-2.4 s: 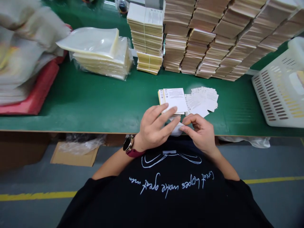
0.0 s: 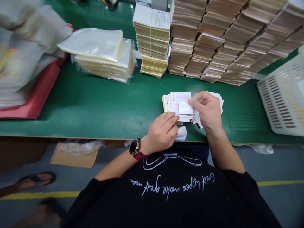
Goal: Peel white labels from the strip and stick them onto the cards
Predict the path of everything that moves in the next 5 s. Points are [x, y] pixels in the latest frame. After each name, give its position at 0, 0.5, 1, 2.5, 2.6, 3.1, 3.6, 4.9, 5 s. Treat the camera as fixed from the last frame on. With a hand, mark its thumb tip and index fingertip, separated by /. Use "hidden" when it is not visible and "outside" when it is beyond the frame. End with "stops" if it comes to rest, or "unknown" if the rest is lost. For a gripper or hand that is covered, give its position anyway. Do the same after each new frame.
white label strip: [181, 134] [181, 132] [181, 134] [188, 138] [190, 140] [179, 127] [180, 126] [183, 125] [183, 124]
white printed card: [181, 104] [181, 105] [184, 104] [222, 109] stops
left hand: [174, 130]/[178, 130] [175, 129]/[177, 129] [175, 130]/[177, 131] [178, 130]/[188, 128] [179, 131]/[191, 131] [173, 107]/[178, 110] [173, 111]/[180, 115] [182, 107]/[178, 111] [180, 107]/[176, 111]
right hand: [189, 100]/[192, 102] [186, 102]/[191, 99] [190, 102]/[192, 107] [193, 136]/[194, 130] [192, 134]/[193, 130] [181, 109]/[187, 109] [183, 111]/[187, 109] [194, 110]/[194, 111] [193, 110]/[192, 111]

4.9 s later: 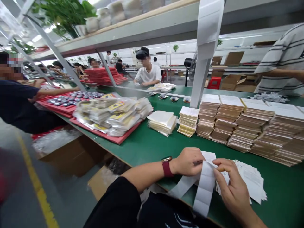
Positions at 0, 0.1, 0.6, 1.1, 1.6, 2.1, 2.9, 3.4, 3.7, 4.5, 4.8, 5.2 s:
left hand: [205, 165]/[202, 167] [204, 164]/[201, 167] [202, 163]/[201, 166] [203, 164]/[200, 167] [202, 162]/[200, 165] stops
right hand: [217, 171]/[216, 172] [216, 170]/[215, 171] [213, 167]/[214, 168] [213, 167]/[213, 165] [212, 167]/[212, 166] [211, 167]/[210, 164] [211, 167]/[211, 164] [211, 166]/[210, 164] [211, 167]/[211, 164] stops

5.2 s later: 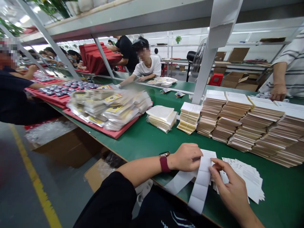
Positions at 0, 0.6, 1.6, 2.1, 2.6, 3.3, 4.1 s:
white label strip: [202, 181] [202, 182] [201, 181] [203, 182] [203, 183] [203, 183] [203, 200]
left hand: [202, 159]/[199, 162] [203, 159]/[200, 163] [202, 160]/[199, 163] [203, 161]/[200, 163] [202, 161]/[200, 164] [203, 162]/[202, 164] [195, 174]/[195, 178]
right hand: [212, 168]/[211, 162] [212, 168]/[212, 162] [213, 166]/[213, 164] [213, 168]/[214, 164] [213, 168]/[214, 168] [217, 169]/[218, 167] unknown

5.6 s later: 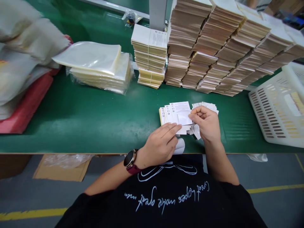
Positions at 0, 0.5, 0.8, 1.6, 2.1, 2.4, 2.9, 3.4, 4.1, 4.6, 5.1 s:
white adhesive label: hidden hidden hidden [204, 128] [181, 120] [181, 123] [186, 120] hidden hidden hidden hidden
white adhesive label: hidden hidden hidden hidden hidden hidden hidden hidden [197, 142] [183, 119] [184, 122]
white printed card: [181, 114] [183, 114] [202, 121] [203, 122] hidden hidden hidden hidden hidden hidden hidden
white printed card: hidden hidden [178, 116] [178, 116] [178, 116] [176, 117] [185, 116] [207, 125] [207, 125] hidden hidden
left hand: [173, 141]/[176, 142] [173, 142]/[177, 143] [169, 144]/[168, 147] [172, 140]/[176, 140] [172, 142]/[176, 142] [172, 140]/[175, 142] [173, 140]/[175, 142] [174, 141]/[173, 145] [176, 141]/[177, 141] stops
right hand: [189, 115]/[191, 116] [189, 113]/[193, 116] [205, 121]/[211, 117] [209, 126]/[210, 127] [186, 114]/[186, 115] [183, 115]/[182, 115] [188, 114]/[188, 116] [198, 133]/[202, 123] [208, 139]/[205, 141] [187, 115]/[185, 116] [186, 115]/[190, 116]

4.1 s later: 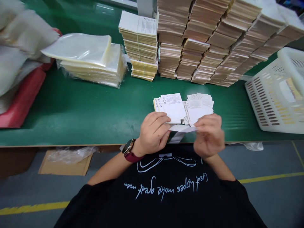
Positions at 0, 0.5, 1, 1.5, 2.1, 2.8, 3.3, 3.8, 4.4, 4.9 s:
white label strip: [176, 135] [173, 134] [175, 135] [172, 134] [170, 137] [171, 135] [171, 135] [172, 135] [173, 136] [175, 134]
white adhesive label: [188, 129] [176, 109] [177, 113] hidden hidden hidden hidden hidden hidden hidden
white adhesive label: hidden hidden hidden hidden hidden [173, 112] [173, 114] [180, 112] [188, 109] hidden
white printed card: [174, 107] [174, 107] [174, 107] [192, 112] [192, 112] hidden hidden hidden hidden hidden
white printed card: hidden hidden hidden [169, 109] [169, 109] [169, 109] [169, 110] [178, 108] [189, 105] [197, 111]
right hand: [198, 126]/[195, 127] [179, 105]/[178, 106] [179, 105]/[183, 106] [188, 128]/[190, 116] [178, 132]/[175, 130] [177, 105]/[177, 107] [173, 107]/[178, 103] [180, 106]/[181, 106] [193, 103]/[192, 94] [183, 136]/[181, 128]

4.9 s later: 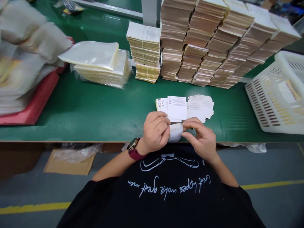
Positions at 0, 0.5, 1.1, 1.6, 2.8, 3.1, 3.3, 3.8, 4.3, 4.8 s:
white adhesive label: hidden [186, 126] [178, 110] [179, 112] hidden hidden hidden hidden hidden hidden
white adhesive label: hidden hidden hidden hidden [179, 128] [192, 108] [176, 113] [173, 115] [177, 113] hidden
white printed card: [177, 108] [177, 108] [177, 108] [176, 108] [197, 109] [197, 109] hidden hidden hidden hidden
white printed card: hidden hidden hidden hidden [172, 110] [172, 110] [172, 110] [170, 110] [175, 110] [195, 112]
left hand: [168, 127]/[170, 130] [171, 126]/[174, 126] [169, 128]/[172, 127] [170, 127]/[173, 127] [166, 130]/[171, 128] [165, 131]/[169, 129] [166, 132]/[170, 131] [165, 131]/[169, 131] [167, 131]/[170, 131] [166, 129]/[161, 135]
right hand: [184, 134]/[182, 126] [194, 123]/[194, 125] [184, 105]/[187, 102] [181, 107]/[183, 103] [186, 129]/[186, 131] [197, 107]/[200, 108] [181, 108]/[182, 108] [176, 109]/[177, 107] [176, 108]/[179, 110] [196, 111]/[201, 106]

